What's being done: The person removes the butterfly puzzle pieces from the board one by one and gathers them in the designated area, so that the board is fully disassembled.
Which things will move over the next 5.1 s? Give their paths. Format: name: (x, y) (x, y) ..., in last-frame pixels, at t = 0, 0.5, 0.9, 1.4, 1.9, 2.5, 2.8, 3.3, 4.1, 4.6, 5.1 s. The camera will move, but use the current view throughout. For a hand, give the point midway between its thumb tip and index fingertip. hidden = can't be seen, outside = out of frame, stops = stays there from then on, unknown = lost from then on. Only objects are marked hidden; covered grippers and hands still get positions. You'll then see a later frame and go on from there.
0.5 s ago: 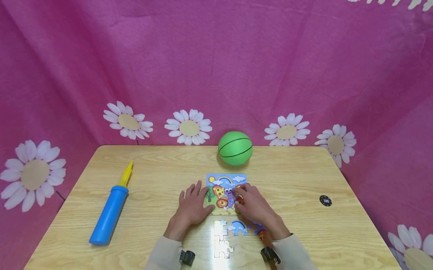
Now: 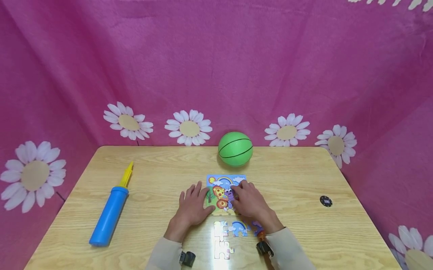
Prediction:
puzzle piece with purple butterfly face: (228, 195) (228, 194) (229, 194) (229, 193) (229, 194) (233, 200) (236, 208) (241, 224) (244, 249) stops
right hand: (234, 191) (234, 190) (234, 190) (233, 190) (234, 190) (238, 200) (241, 208) (247, 222) (250, 246) (246, 240) (243, 217)

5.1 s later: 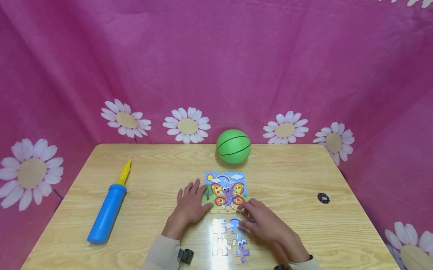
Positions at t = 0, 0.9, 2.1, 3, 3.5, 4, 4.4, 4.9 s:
puzzle piece with yellow upper wing: (238, 191) (238, 191) (237, 190) (238, 190) (241, 194) (247, 207) (251, 215) (256, 227)
right hand: (241, 214) (240, 192) (242, 188) (243, 188) (245, 193) (251, 204) (255, 213) (260, 226)

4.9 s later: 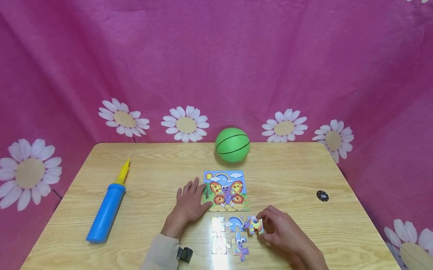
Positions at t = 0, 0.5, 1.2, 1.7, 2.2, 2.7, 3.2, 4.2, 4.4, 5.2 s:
puzzle piece with yellow upper wing: (254, 226) (258, 241) stops
right hand: (259, 224) (261, 238) (257, 235) (243, 214) (231, 206) (227, 202) (222, 202) (220, 198) (220, 199) (221, 195)

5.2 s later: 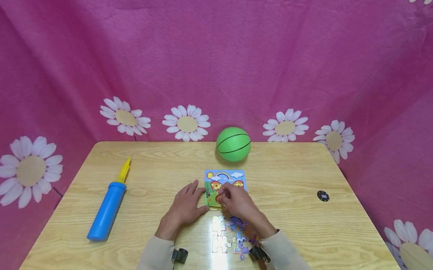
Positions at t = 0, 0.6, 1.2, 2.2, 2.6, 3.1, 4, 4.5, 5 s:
green corner puzzle piece: (214, 200) (221, 212) (222, 230) (223, 263) stops
right hand: (221, 195) (227, 205) (227, 223) (230, 255) (228, 256) (224, 247) (235, 213) (234, 204) (231, 199)

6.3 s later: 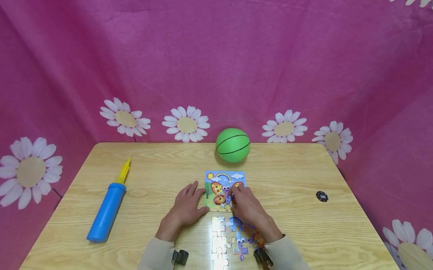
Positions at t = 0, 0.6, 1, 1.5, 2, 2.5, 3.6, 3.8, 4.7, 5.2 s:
puzzle piece with purple butterfly body: (225, 201) (226, 202) (230, 209) (233, 225) (236, 243) (237, 258) (242, 264) stops
right hand: (234, 198) (234, 199) (239, 207) (243, 220) (245, 237) (246, 249) (247, 236) (249, 225) (248, 206) (244, 200)

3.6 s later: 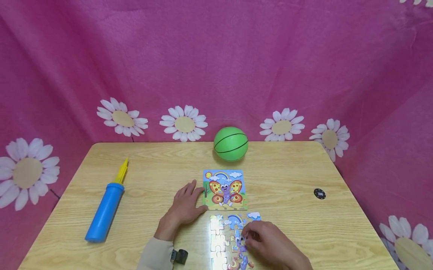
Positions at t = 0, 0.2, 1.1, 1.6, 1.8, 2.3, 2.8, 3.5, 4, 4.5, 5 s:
corner puzzle piece with orange wing spot: (237, 201) (237, 201) (237, 201) (237, 201) (237, 201) (237, 200) (238, 199) (243, 209) (250, 221) (255, 235) (259, 253)
right hand: (246, 234) (248, 223) (246, 205) (242, 199) (242, 198) (242, 198) (243, 196) (250, 203) (256, 215) (260, 227) (263, 243)

